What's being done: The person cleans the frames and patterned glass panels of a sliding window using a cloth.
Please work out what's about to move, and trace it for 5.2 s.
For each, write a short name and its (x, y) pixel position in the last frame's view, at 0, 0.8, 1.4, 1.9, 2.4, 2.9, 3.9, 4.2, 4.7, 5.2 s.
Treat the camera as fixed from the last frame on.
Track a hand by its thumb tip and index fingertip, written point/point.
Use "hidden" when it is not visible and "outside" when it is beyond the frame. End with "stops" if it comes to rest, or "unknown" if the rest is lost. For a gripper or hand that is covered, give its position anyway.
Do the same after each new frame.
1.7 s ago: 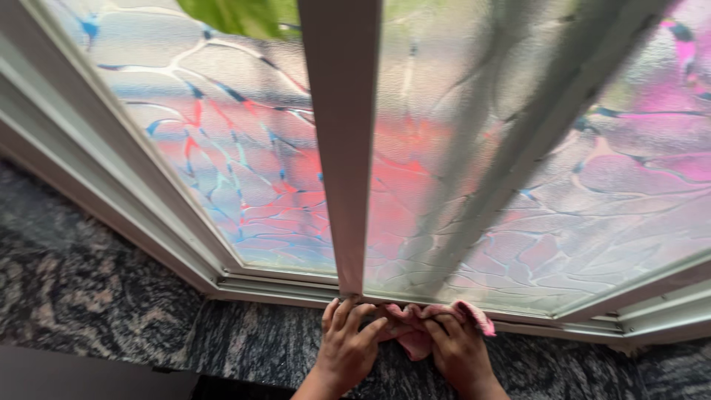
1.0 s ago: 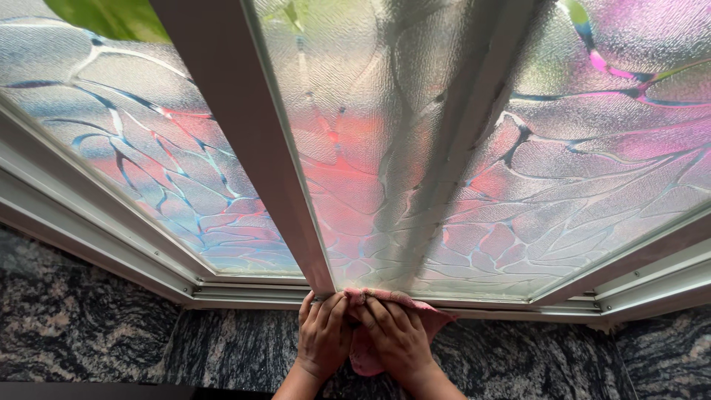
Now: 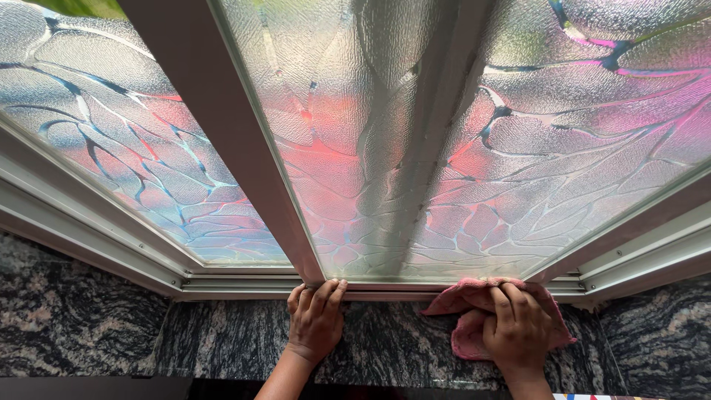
pink cloth: (489, 317) (393, 314) (470, 323) (513, 325) (400, 354) (489, 306) (388, 336) (388, 327) (347, 309) (407, 322)
left hand: (336, 306)/(345, 281) (333, 310)/(334, 292) (332, 308)/(343, 290) (333, 308)/(341, 289) (336, 307)/(341, 288) (335, 307)/(343, 289) (337, 308)/(334, 289) stops
right hand: (494, 313)/(494, 287) (345, 327)/(335, 302) (453, 316)/(447, 303) (504, 303)/(501, 294) (409, 327)/(394, 318) (482, 302)/(486, 287) (379, 320)/(369, 308) (399, 294)/(400, 288) (329, 319)/(317, 294) (414, 304)/(401, 287)

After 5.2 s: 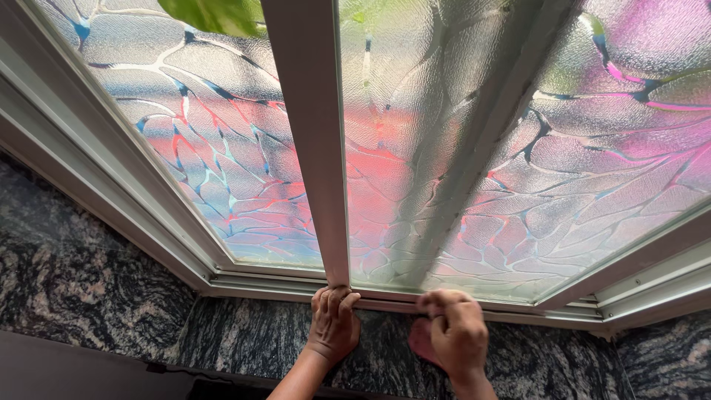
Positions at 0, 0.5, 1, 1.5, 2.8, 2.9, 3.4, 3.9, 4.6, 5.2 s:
pink cloth: (431, 330) (375, 320) (451, 327) (409, 326) (430, 327) (409, 326) (369, 321) (443, 329) (507, 336) (399, 326)
left hand: (351, 314)/(357, 295) (357, 312)/(352, 294) (350, 313)/(361, 287) (352, 311)/(370, 289) (350, 310)/(354, 294) (348, 310)/(352, 295) (356, 308)/(351, 298) (349, 309)/(364, 290) (348, 312)/(360, 288) (342, 310)/(345, 295)
right hand: (438, 314)/(427, 296) (367, 315)/(361, 292) (453, 313)/(452, 299) (409, 315)/(409, 296) (442, 316)/(438, 293) (417, 313)/(412, 290) (364, 314)/(358, 287) (445, 319)/(439, 296) (524, 322)/(517, 304) (403, 313)/(396, 293)

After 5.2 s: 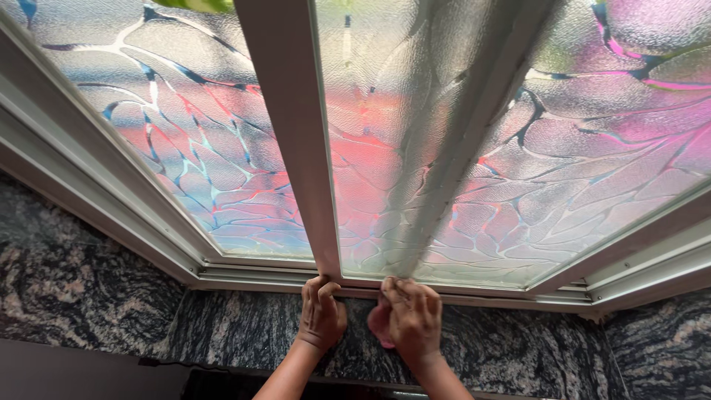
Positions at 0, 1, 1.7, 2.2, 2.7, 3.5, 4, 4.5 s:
pink cloth: (391, 314) (330, 265) (339, 291) (315, 268) (334, 294) (307, 241) (334, 290) (306, 244)
left hand: (334, 300)/(337, 285) (324, 295)/(321, 283) (320, 292)/(308, 282) (319, 292)/(308, 275) (318, 288)/(308, 274) (321, 289)/(307, 267) (313, 287)/(310, 266) (312, 288)/(311, 266)
right hand: (395, 301)/(388, 281) (335, 255)/(323, 242) (318, 296)/(308, 280) (310, 255)/(300, 242) (318, 295)/(310, 283) (286, 230)/(287, 224) (311, 300)/(306, 289) (290, 231)/(285, 225)

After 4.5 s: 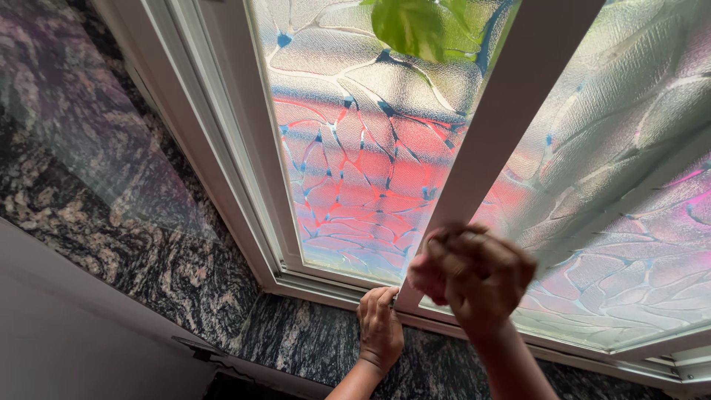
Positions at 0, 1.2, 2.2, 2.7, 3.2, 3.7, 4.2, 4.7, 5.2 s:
pink cloth: (447, 267) (472, 212) (464, 211) (512, 106) (515, 123) (493, 157) outside (546, 28) hidden
left hand: (391, 309)/(396, 288) (412, 273)/(392, 245) (438, 244)/(405, 199) (487, 199)/(433, 141) (455, 188)/(417, 135) (424, 186)/(410, 143) (455, 197)/(436, 154) (501, 128)/(462, 14) unknown
right hand: (427, 252)/(432, 246) (440, 209)/(453, 191) (426, 228)/(446, 196) (457, 140)/(471, 87) (455, 150)/(475, 98) (439, 182)/(470, 134) outside (474, 90)/outside unknown

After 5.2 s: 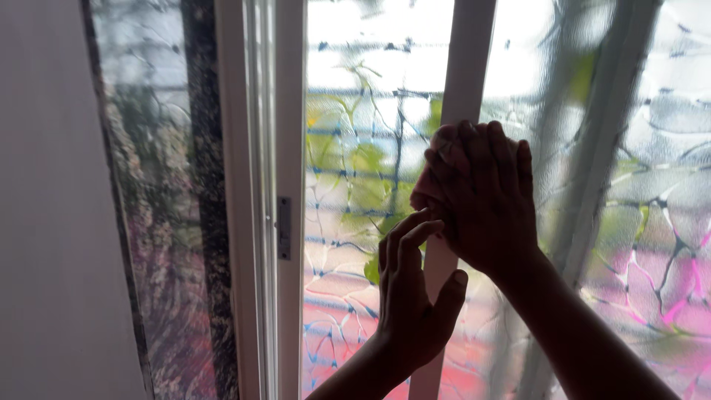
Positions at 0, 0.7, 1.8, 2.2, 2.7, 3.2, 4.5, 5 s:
pink cloth: (453, 167) (471, 67) outside outside outside outside outside outside
left hand: (454, 276)/(436, 225) (483, 191)/(439, 122) (486, 92)/(485, 7) (482, 92)/(483, 20) (492, 90)/(488, 18) (521, 77)/(500, 10) outside outside
right hand: (426, 197)/(436, 145) (432, 103)/(465, 36) outside outside outside outside outside outside

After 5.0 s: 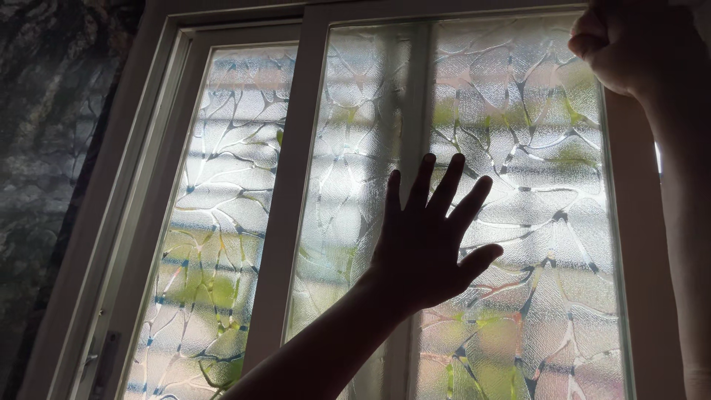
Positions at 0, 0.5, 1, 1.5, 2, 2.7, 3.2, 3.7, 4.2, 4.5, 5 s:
pink cloth: (594, 36) (608, 68) (623, 179) (574, 109) (533, 48) (407, 68) (343, 67) (323, 96) (326, 185) (325, 223) (381, 100)
left hand: (498, 251)/(484, 177) (496, 248)/(483, 176) (491, 247)/(478, 180) (364, 196)/(354, 146) (345, 174)/(314, 123) (332, 169)/(292, 110) (319, 176)/(283, 104) (335, 166)/(289, 110) (340, 183)/(299, 113) (354, 206)/(326, 128) (363, 207)/(343, 136)
right hand: (576, 51)/(593, 56) (592, 67)/(610, 75) (575, 193)/(603, 147) (535, 119)/(543, 116) (509, 50)/(518, 65) (401, 57)/(411, 82) (334, 62)/(354, 69) (314, 111)/(300, 71) (317, 210)/(311, 201) (299, 253)/(297, 236) (373, 106)/(376, 87)

